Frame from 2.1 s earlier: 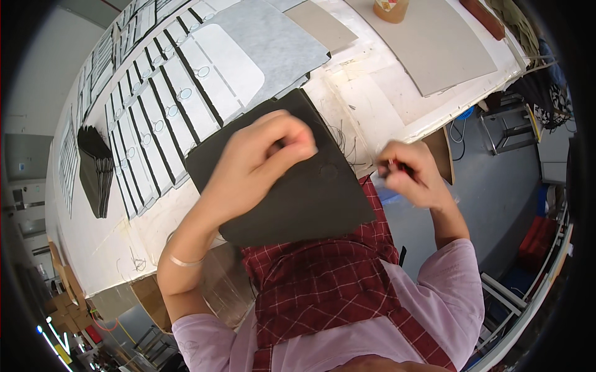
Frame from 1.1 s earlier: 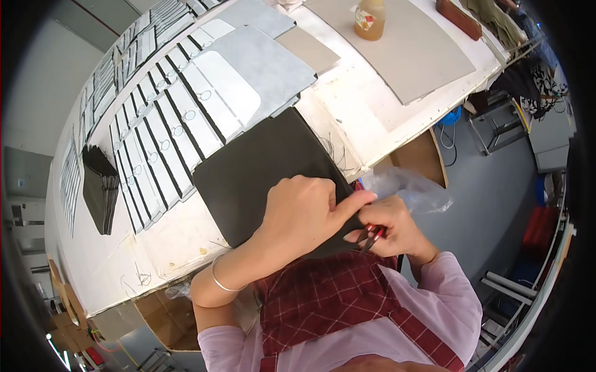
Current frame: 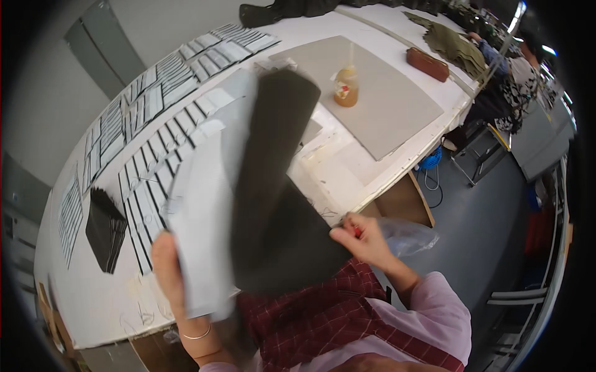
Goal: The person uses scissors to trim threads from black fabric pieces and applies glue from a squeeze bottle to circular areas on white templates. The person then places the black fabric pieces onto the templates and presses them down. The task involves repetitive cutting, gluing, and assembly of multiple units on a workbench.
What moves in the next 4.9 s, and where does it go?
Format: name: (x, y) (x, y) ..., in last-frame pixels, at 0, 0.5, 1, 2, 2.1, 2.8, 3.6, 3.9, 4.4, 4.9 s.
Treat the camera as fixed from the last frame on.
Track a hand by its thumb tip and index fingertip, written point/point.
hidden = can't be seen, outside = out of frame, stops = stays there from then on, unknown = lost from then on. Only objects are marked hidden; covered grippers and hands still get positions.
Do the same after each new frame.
red and black thread snips: (355, 231) (346, 222) (271, 283) (271, 287) (271, 286) (272, 288) (271, 288) (271, 287) (273, 284) (238, 234)
black fabric panel with white and gray backing: (244, 186) (260, 234) stops
left hand: (167, 240)/(178, 249) (224, 264)/(220, 253) (231, 255)/(223, 254) (227, 257)/(224, 254) (227, 257)/(223, 254) (226, 255)/(220, 253) (220, 262)/(213, 261) (214, 270)/(205, 263) (223, 262)/(217, 259) (221, 257)/(215, 254)
right hand: (335, 229)/(354, 235) (318, 228)/(334, 222) (274, 277)/(275, 267) (273, 277)/(277, 269) (273, 277)/(277, 269) (274, 277)/(278, 269) (273, 277)/(279, 269) (273, 275)/(279, 269) (275, 278)/(277, 269) (238, 246)/(254, 227)

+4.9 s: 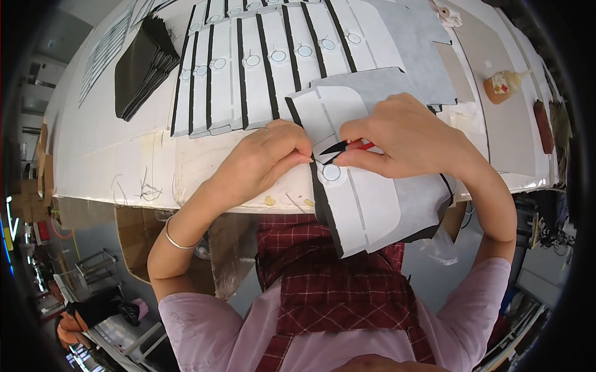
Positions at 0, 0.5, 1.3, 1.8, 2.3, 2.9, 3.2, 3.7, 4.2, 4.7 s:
red and black thread snips: (352, 145) (345, 143) (481, 156) (455, 147) (511, 72) (490, 113) (481, 171) (469, 192) (444, 185) (439, 189)
black fabric panel with white and gray backing: (374, 167) (374, 167) (374, 167) (377, 160) (445, 31) (423, 55) stops
left hand: (306, 160)/(302, 152) (306, 159)/(302, 152) (249, 229)/(245, 219) (325, 249)/(332, 257) (398, 75)/(381, 104) (402, 133)/(404, 124) (434, 190)/(436, 174) (448, 170)/(442, 167) (436, 167)/(430, 167) (442, 167)/(437, 163)
right hand: (347, 161)/(376, 149) (342, 156)/(370, 145) (473, 171)/(483, 159) (430, 162)/(454, 157) (484, 57)/(507, 79) (473, 114)/(488, 120) (474, 173)/(477, 175) (461, 197)/(465, 194) (443, 193)/(449, 188) (439, 194)/(443, 190)

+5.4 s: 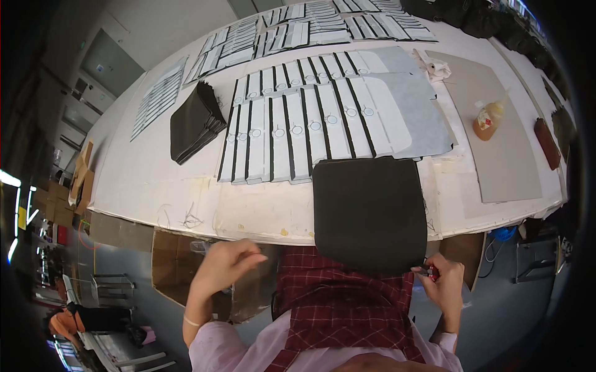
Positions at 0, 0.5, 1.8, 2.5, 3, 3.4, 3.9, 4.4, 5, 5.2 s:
red and black thread snips: (430, 272) (424, 277) (478, 245) (350, 250) stops
black fabric panel with white and gray backing: (370, 214) (369, 213) (393, 203) (370, 201) stops
left hand: (263, 258)/(254, 259) (423, 240)/(404, 253) (327, 213)/(319, 233) (322, 192)/(319, 189) (322, 199)/(317, 196) (320, 207)/(318, 205) (321, 207)/(322, 201) (326, 201)/(323, 199) (328, 201)/(324, 199) (318, 194)/(315, 188)
right hand: (419, 274)/(429, 271) (411, 274)/(424, 278) (468, 233)/(464, 233) (356, 245)/(364, 235) (356, 242)/(364, 238) stops

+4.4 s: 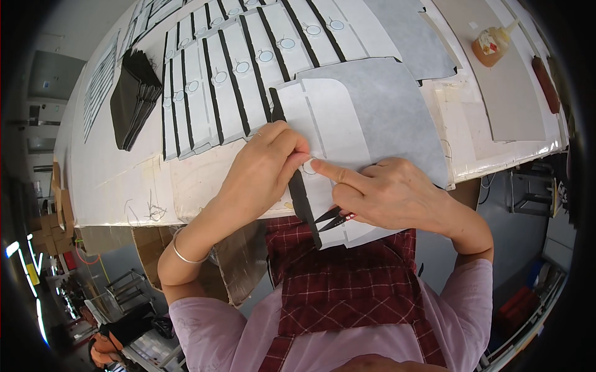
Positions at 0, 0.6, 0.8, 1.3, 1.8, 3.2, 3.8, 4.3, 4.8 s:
red and black thread snips: (340, 217) (339, 216) (339, 215) (341, 216) (358, 190) (448, 100) (498, 118) (452, 21) (445, 16)
black fabric panel with white and gray backing: (361, 147) (361, 147) (361, 147) (361, 147) (361, 147) (361, 147) (406, 118) (406, 32) (397, 27)
left hand: (299, 152)/(296, 150) (303, 152)/(297, 150) (288, 145)/(282, 136) (249, 157)/(245, 154) (289, 158)/(283, 152) (133, 219)/(124, 215) (352, 218)/(336, 238) (379, 63)/(373, 87) (384, 94)/(371, 49)
right hand: (348, 201)/(362, 196) (348, 202)/(359, 197) (347, 203)/(358, 197) (348, 207)/(359, 197) (353, 205)/(359, 182) (426, 123)/(454, 113) (468, 103)/(485, 102) (436, 22)/(452, 29) (430, 19)/(440, 21)

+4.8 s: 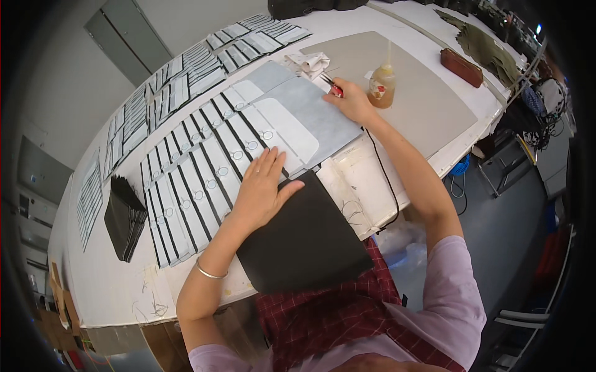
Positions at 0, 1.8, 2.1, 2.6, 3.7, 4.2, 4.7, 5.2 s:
red and black thread snips: (334, 87) (375, 153) stops
squeeze bottle of amber glue: (382, 86) (382, 86) (382, 86) (382, 86) (311, 211) (317, 241) (310, 257) (316, 229)
white polka-dot cloth: (310, 63) (311, 176) (279, 139) (297, 162) (290, 152) (288, 181) (278, 199) (304, 175)
left hand: (298, 185)/(281, 153) (311, 137)/(296, 139) (340, 171)/(312, 154) (246, 132)/(258, 137) (228, 156)/(245, 157) (229, 177)/(229, 151) (202, 193)/(209, 169) (212, 179)/(223, 172)

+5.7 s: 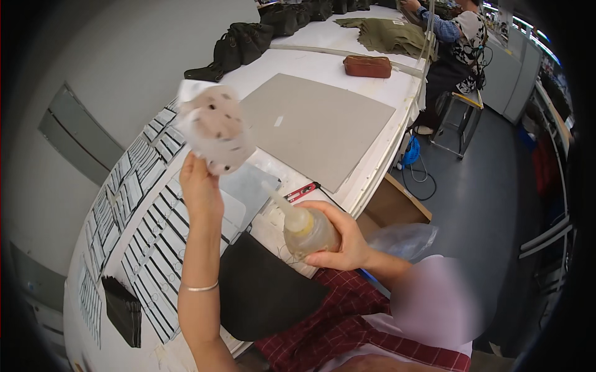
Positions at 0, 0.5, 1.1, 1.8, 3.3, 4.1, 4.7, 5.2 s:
squeeze bottle of amber glue: (309, 233) (295, 225) (272, 261) (212, 157) (208, 147) (225, 151) (230, 157) (228, 161)
white polka-dot cloth: (214, 126) (310, 146) stops
left hand: (201, 153)/(203, 142) (294, 224)/(283, 196) (243, 238)/(260, 237) (249, 251)/(228, 229) stops
right hand: (304, 262)/(296, 208) (286, 241)/(285, 200) (271, 253)/(250, 273) (200, 163)/(206, 152) (193, 155)/(200, 142) (217, 153)/(217, 148) (218, 161)/(221, 156) (216, 165)/(220, 160)

